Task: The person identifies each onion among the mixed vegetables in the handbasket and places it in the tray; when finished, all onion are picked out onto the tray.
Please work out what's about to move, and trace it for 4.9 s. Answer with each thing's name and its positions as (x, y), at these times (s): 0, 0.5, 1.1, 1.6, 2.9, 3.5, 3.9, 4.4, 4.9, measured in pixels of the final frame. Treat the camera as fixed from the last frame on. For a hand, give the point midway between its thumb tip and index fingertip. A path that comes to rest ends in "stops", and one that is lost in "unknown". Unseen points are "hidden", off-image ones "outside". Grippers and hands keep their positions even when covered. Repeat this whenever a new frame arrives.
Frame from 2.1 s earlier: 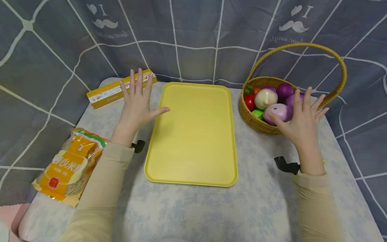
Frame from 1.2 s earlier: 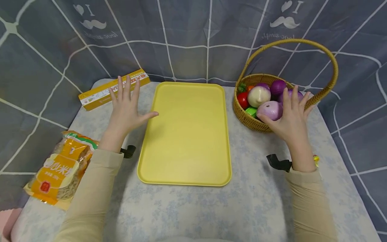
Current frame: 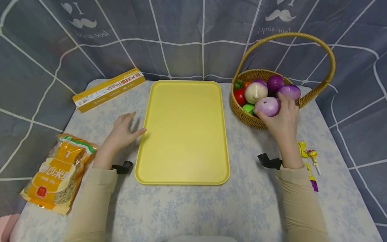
pale lilac onion: (267, 108) (269, 106) (233, 98) (177, 106) (172, 106) stops
left hand: (138, 120) (141, 128) (146, 136) (150, 141) stops
right hand: (266, 102) (267, 102) (229, 96) (174, 103) (195, 97) (272, 100) (285, 101) (280, 104) (279, 104)

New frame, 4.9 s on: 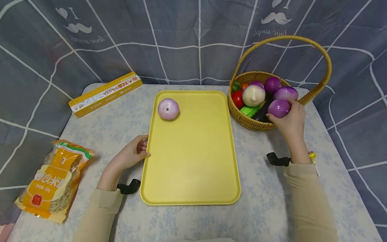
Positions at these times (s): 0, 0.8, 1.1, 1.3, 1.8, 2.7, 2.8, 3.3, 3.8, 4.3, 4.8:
medium purple onion: (279, 109) (211, 103) (197, 106) (193, 108) stops
whitish onion: (253, 95) (253, 95) (253, 95) (253, 95) (253, 95) (253, 95) (253, 95) (254, 95) (254, 94) (236, 96) (215, 115)
right hand: (277, 106) (209, 101) (193, 105) (188, 106) (190, 104) (257, 83) (260, 85) (255, 90) (253, 91) (236, 93) (213, 110)

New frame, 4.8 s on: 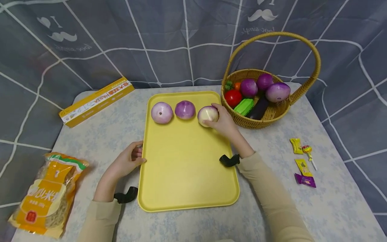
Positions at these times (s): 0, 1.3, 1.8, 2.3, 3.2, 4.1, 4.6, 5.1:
large lilac and purple onion: (278, 92) (278, 92) (278, 92) (278, 90) (267, 91) (174, 129) (166, 135) (166, 135)
right hand: (206, 111) (216, 106) (271, 84) (275, 84) (264, 86) (174, 123) (164, 130) (166, 127)

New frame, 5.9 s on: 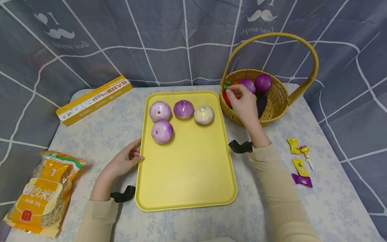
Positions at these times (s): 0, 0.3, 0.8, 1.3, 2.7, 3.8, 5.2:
dark purple onion: (247, 85) (247, 85) (246, 86) (246, 86) (186, 131) stops
right hand: (225, 90) (246, 82) (245, 84) (244, 84) (183, 129) (196, 122) (262, 78)

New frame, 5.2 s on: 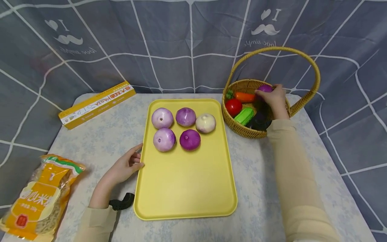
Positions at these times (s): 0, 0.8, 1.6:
dark purple onion: (265, 91) (248, 103) (214, 142)
right hand: (264, 88) (248, 97) (211, 142)

